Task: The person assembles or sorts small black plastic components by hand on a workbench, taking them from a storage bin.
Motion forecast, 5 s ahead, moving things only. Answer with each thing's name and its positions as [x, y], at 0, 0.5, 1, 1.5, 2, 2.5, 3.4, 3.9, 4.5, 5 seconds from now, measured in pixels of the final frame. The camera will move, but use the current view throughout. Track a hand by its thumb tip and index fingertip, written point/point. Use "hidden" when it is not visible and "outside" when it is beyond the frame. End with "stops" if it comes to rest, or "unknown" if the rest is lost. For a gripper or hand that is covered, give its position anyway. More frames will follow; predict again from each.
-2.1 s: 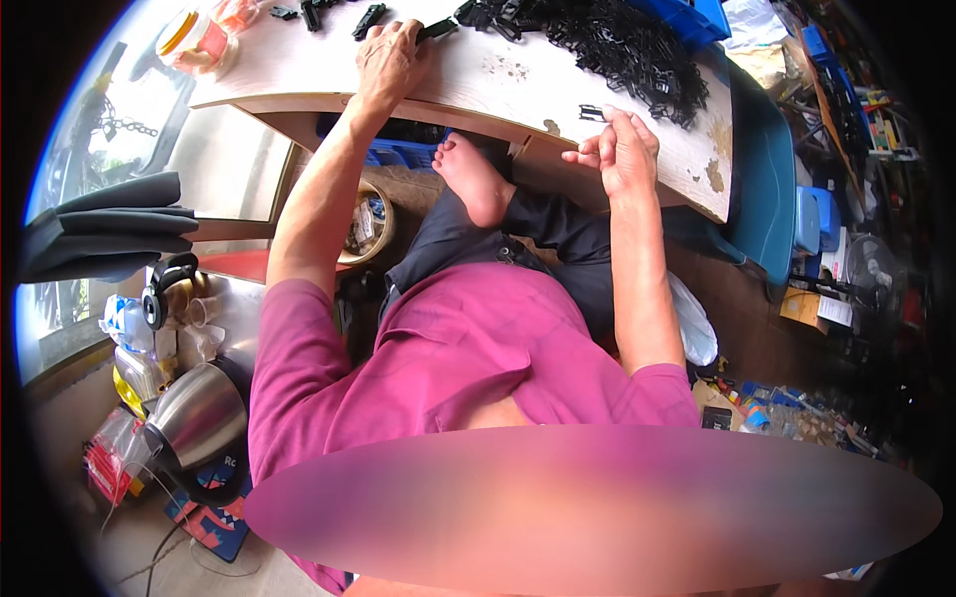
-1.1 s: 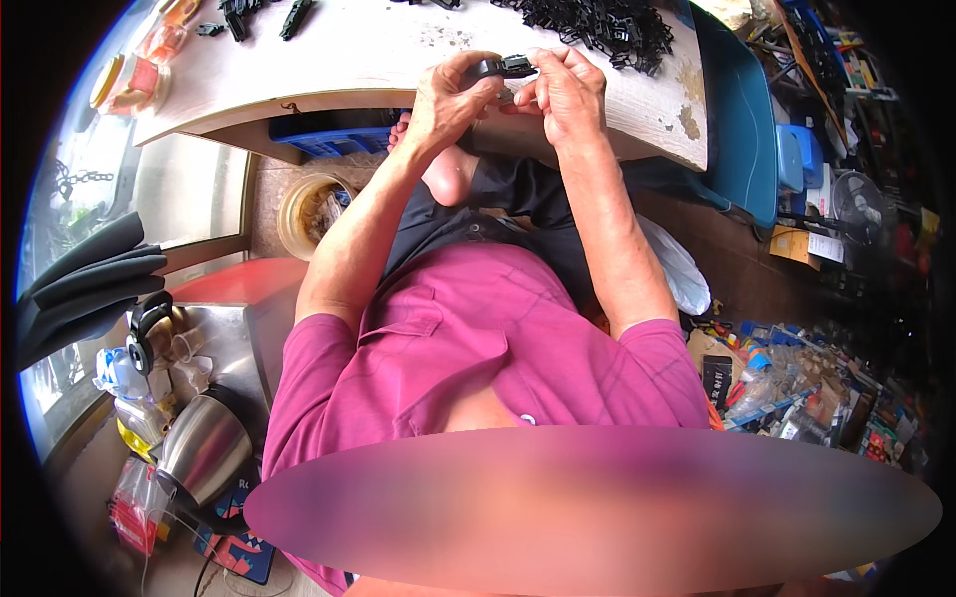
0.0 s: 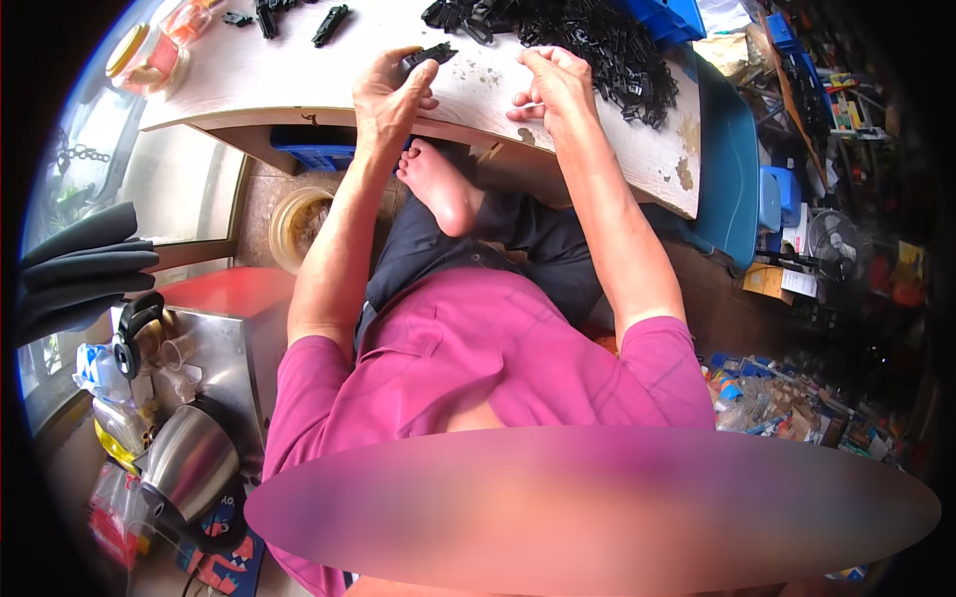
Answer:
black plastic buckle body: [426, 58] [420, 69] [419, 67] [462, 43] [472, 58] [469, 53] [489, 80] [500, 92] [562, 108] hidden
small black plastic clip: hidden [485, 25] [480, 39] [488, 59] [488, 76] [494, 76] [510, 76] hidden hidden hidden
left hand: [433, 63]/[424, 52] [430, 73]/[419, 62] [428, 73]/[417, 62] [472, 47]/[465, 36] [478, 63]/[466, 51] [476, 61]/[465, 50] [501, 82]/[495, 75] [492, 82]/[492, 86] [527, 89]/[528, 93] [534, 109]/[529, 109]
right hand: [520, 52]/[522, 59] [483, 33]/[482, 18] [482, 32]/[489, 30] [487, 54]/[487, 62] [488, 66]/[497, 68] [511, 62]/[505, 75] [521, 68]/[519, 82] [520, 73]/[501, 95] [597, 104]/[579, 125] [663, 126]/[663, 123]

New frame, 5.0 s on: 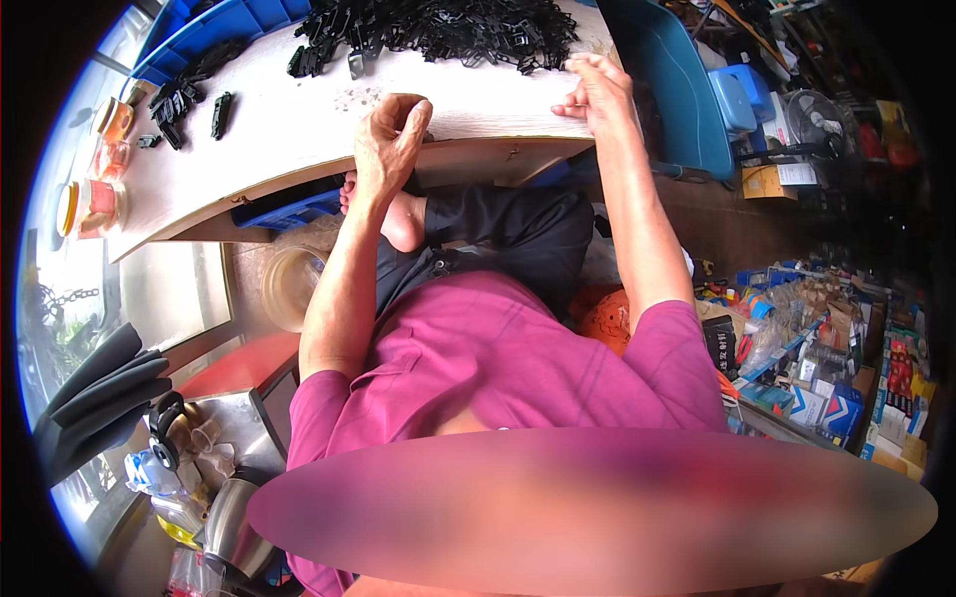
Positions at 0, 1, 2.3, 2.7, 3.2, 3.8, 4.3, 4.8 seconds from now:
black plastic buckle body: [223, 115] [223, 115] hidden hidden [316, 110] [326, 113] [406, 108] [401, 113]
small black plastic clip: hidden [484, 105] [437, 104] [440, 102] [439, 96] [437, 91] [427, 98] hidden
left hand: [424, 107]/[423, 108] [474, 93]/[472, 83] [261, 106]/[254, 98] [313, 106]/[303, 93] [318, 123]/[310, 106] [333, 116]/[323, 104] [415, 119]/[406, 95] [416, 107]/[413, 97]
right hand: [569, 64]/[571, 61] [485, 90]/[483, 94] [451, 91]/[449, 101] [452, 93]/[447, 97] [458, 90]/[453, 99] [455, 82]/[456, 96] [441, 87]/[446, 97] [426, 94]/[434, 102]

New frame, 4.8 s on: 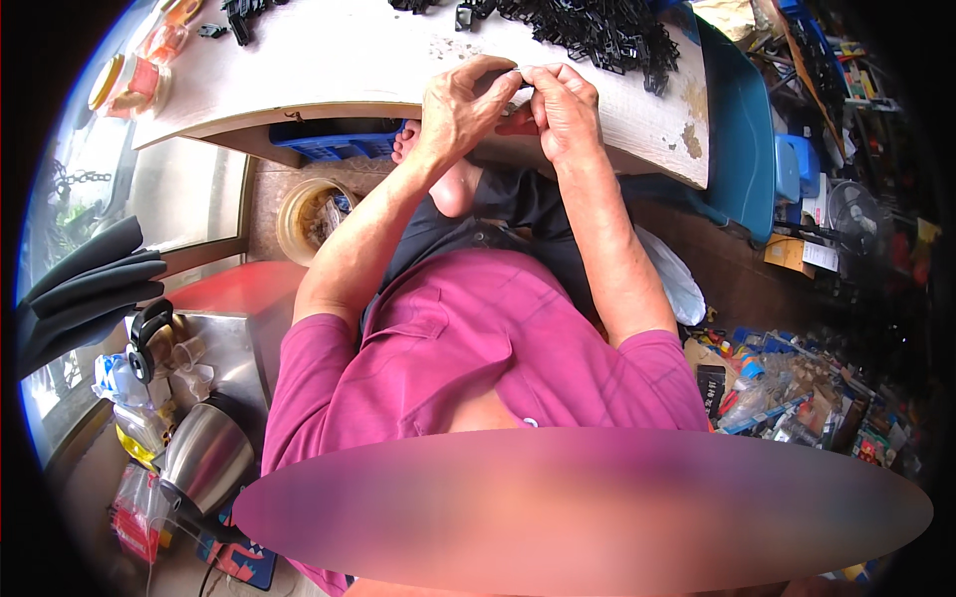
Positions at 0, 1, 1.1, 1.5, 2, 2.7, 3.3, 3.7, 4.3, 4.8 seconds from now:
black plastic buckle body: [499, 79] [402, 42] [404, 33] [444, 31] [429, 37] [477, 88] [477, 82] [492, 68] [518, 73] [685, 82]
small black plastic clip: [465, 16] [471, 16] [471, 19] [464, 58] [478, 45] [485, 72] [501, 65] hidden hidden hidden
left hand: [515, 79]/[512, 68] [422, 47]/[414, 36] [428, 37]/[418, 25] [467, 37]/[456, 27] [445, 43]/[436, 31] [475, 91]/[477, 83] [487, 62]/[479, 75] [483, 56]/[481, 65] [499, 47]/[501, 61] [486, 13]/[467, 13]
right hand: [529, 70]/[533, 81] [470, 26]/[491, 36] [476, 30]/[496, 41] [473, 63]/[484, 67] [498, 49]/[494, 61] [503, 70]/[504, 80] [496, 66]/[497, 77] [511, 55]/[501, 82] [546, 66]/[528, 88] [708, 92]/[684, 102]

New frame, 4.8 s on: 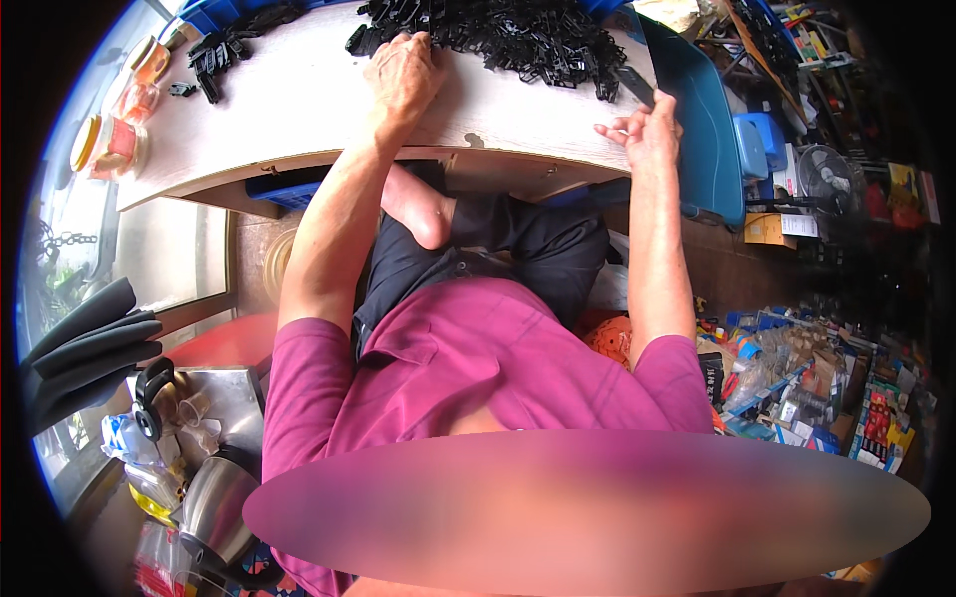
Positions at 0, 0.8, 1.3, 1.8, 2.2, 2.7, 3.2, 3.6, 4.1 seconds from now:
black plastic buckle body: hidden hidden hidden hidden hidden hidden [275, 88] [280, 91] [458, 98]
small black plastic clip: hidden [461, 64] [483, 79] [507, 97] [500, 104] [500, 107] [501, 106] [503, 104] [481, 92]
left hand: [440, 47]/[423, 50] [460, 73]/[453, 69] [488, 92]/[485, 65] [507, 103]/[496, 86] [235, 105]/[231, 102] [233, 87]/[219, 80] [279, 98]/[265, 81] [284, 104]/[273, 95] [463, 110]/[460, 92]
right hand: [660, 91]/[639, 105] [642, 108]/[629, 113] [529, 89]/[513, 109] [521, 95]/[519, 106] [514, 94]/[514, 106] [514, 98]/[512, 105] [516, 97]/[513, 105] [519, 96]/[514, 106] [499, 81]/[499, 88]

